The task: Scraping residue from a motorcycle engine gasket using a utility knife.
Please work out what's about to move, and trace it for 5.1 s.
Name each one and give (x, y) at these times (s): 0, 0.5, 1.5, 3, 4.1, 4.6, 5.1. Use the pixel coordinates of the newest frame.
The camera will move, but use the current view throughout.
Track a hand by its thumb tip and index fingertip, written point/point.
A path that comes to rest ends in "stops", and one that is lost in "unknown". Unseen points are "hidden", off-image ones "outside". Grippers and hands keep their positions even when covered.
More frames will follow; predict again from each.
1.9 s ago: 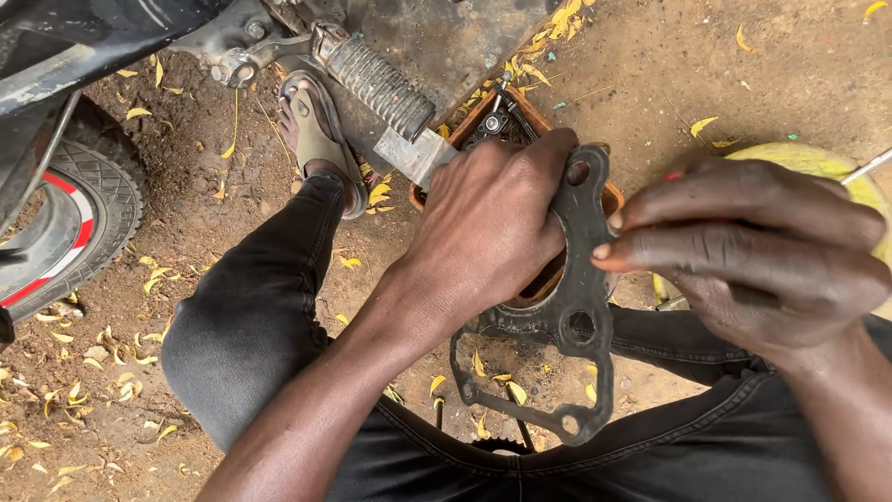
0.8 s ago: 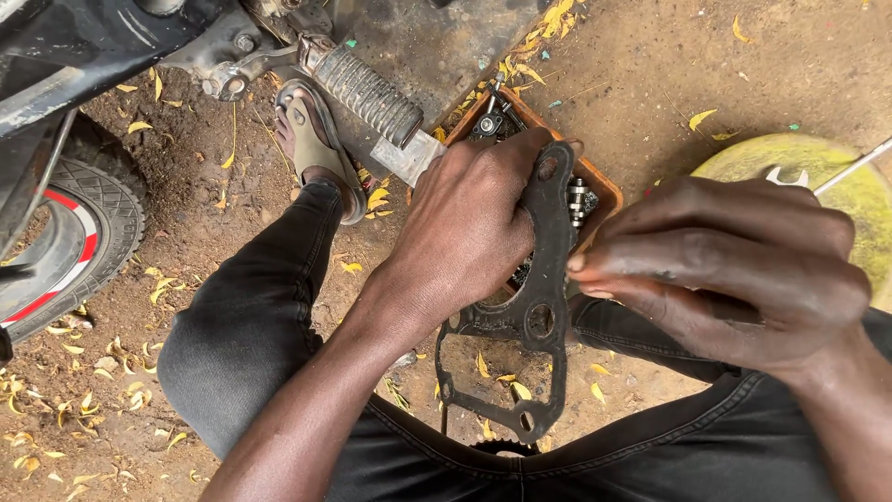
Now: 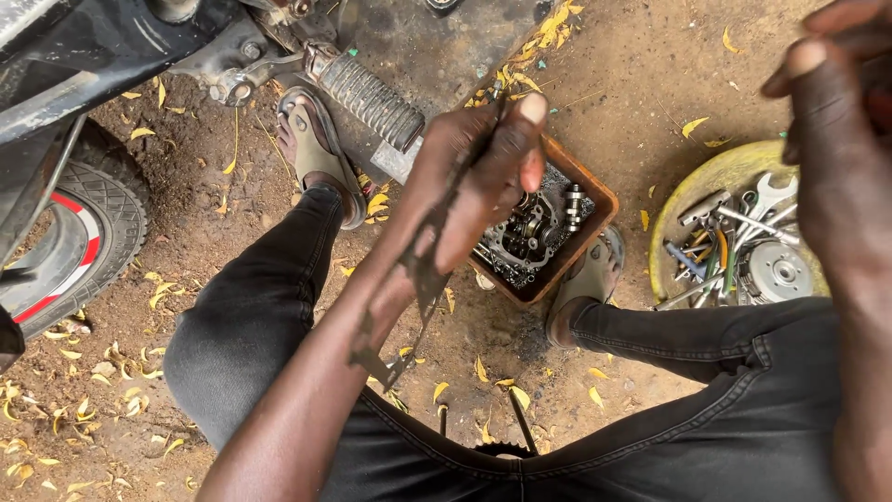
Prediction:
dark metal engine gasket: (422, 254) (384, 240) (459, 250) (540, 292) (546, 293) stops
red and black utility knife: hidden (777, 146) (689, 163) (646, 194) (694, 199) stops
left hand: (531, 121)/(531, 182) (486, 68)/(527, 144) (525, 119)/(542, 141) (529, 213)/(545, 155) (534, 221)/(549, 171) stops
right hand: (804, 71)/(801, 70) (700, 110)/(704, 111) (633, 158)/(639, 144) (605, 199)/(615, 171) (593, 214)/(599, 177) stops

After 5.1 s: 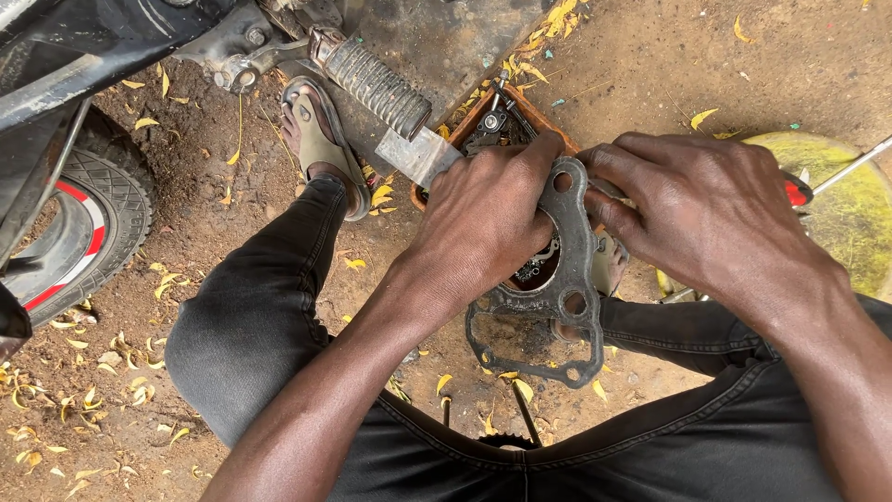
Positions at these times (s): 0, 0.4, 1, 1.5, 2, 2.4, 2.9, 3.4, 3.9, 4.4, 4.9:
left hand: (539, 208)/(550, 161) (528, 216)/(543, 167) (537, 215)/(546, 171) (536, 220)/(540, 170) (530, 215)/(548, 168) (536, 216)/(551, 170) (532, 222)/(550, 170) (532, 222)/(549, 173) (534, 221)/(547, 173) (528, 232)/(541, 182) (531, 193)/(533, 160)
right hand: (598, 208)/(605, 170) (598, 215)/(593, 181) (599, 208)/(605, 166) (597, 213)/(603, 168) (609, 214)/(600, 172) (605, 210)/(603, 171) (601, 208)/(607, 171) (604, 211)/(605, 171) (604, 223)/(600, 180) (598, 228)/(588, 185) (623, 163)/(630, 150)

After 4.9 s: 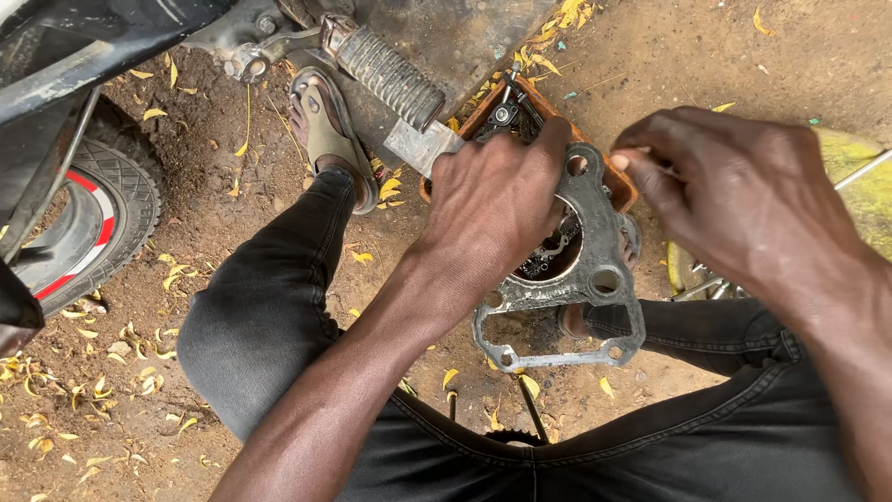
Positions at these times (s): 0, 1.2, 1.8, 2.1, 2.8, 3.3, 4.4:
dark metal engine gasket: (571, 280) (566, 289) (524, 215) (564, 185) (576, 121) (608, 132) (582, 98)
red and black utility knife: hidden (726, 182) (679, 261) (700, 213) (798, 140) (753, 165) (771, 130)
left hand: (543, 187)/(546, 153) (527, 184)/(553, 148) (455, 133)/(448, 79) (496, 90)/outside (497, 81)/(541, 118) (520, 99)/(562, 136) (476, 84)/(530, 118)
right hand: (639, 157)/(646, 143) (687, 163)/(666, 157) (617, 214)/(596, 181) (660, 164)/(651, 164) (753, 146)/(801, 94) (694, 143)/(740, 125) (695, 102)/(755, 92)

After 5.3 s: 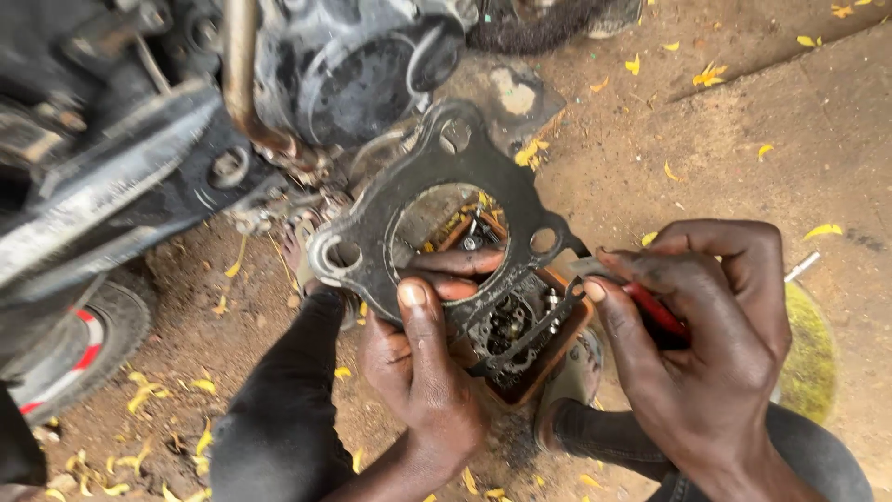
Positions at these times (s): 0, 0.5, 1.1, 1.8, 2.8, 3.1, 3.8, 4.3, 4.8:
dark metal engine gasket: (488, 290) (469, 279) (475, 281) (485, 284) (509, 283) (503, 283) (501, 284) (503, 284) (492, 280)
red and black utility knife: (644, 300) (600, 279) (597, 291) (632, 316) (615, 317) (609, 317) (622, 301) (632, 289) (588, 303)
left hand: (411, 288)/(457, 294) (391, 287)/(442, 291) (390, 283)/(445, 288) (394, 283)/(447, 289) (424, 293)/(472, 299) (421, 297)/(469, 291) (424, 285)/(471, 288) (424, 289)/(470, 289) (410, 282)/(444, 272)
right hand: (587, 287)/(623, 279) (553, 267)/(580, 247) (549, 269)/(567, 252) (543, 279)/(560, 265) (556, 279)/(566, 268) (514, 329)/(528, 317) (590, 286)/(609, 250) (588, 275)/(600, 234) (545, 287)/(558, 259)

